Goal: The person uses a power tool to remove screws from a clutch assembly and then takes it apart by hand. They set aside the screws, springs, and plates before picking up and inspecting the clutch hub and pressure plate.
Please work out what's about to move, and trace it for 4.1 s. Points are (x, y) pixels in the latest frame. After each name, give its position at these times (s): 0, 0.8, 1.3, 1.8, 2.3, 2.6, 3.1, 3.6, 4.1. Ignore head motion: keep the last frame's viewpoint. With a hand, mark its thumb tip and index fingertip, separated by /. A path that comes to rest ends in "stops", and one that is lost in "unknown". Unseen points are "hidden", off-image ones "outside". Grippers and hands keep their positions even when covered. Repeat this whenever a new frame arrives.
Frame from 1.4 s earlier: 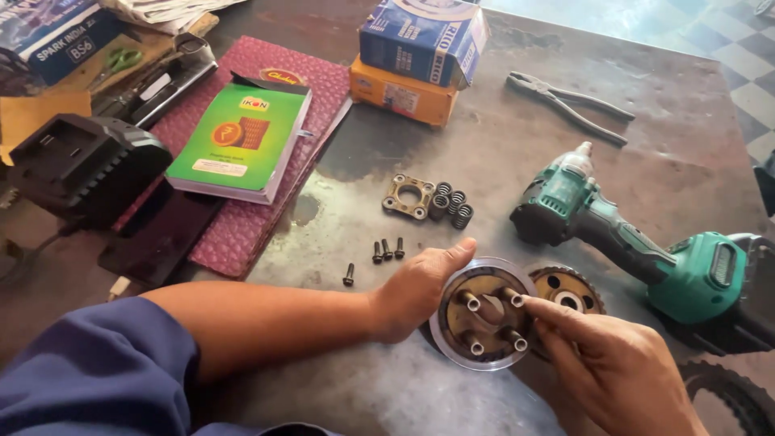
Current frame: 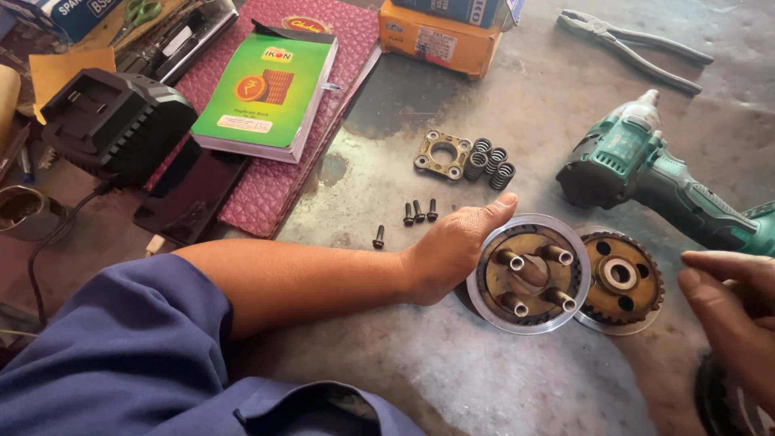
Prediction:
toothed clutch hub: (618, 280) (618, 280) (618, 280) (617, 268) (662, 250) (666, 247) (667, 247) (672, 248) (663, 286)
right hand: (687, 279)/(689, 258) (656, 289)/(682, 239) (599, 327)/(664, 228) (596, 317)/(653, 206) (643, 307)/(731, 194) (640, 304)/(746, 187) (639, 299)/(752, 188) (642, 303)/(756, 190) (693, 339)/(708, 228)

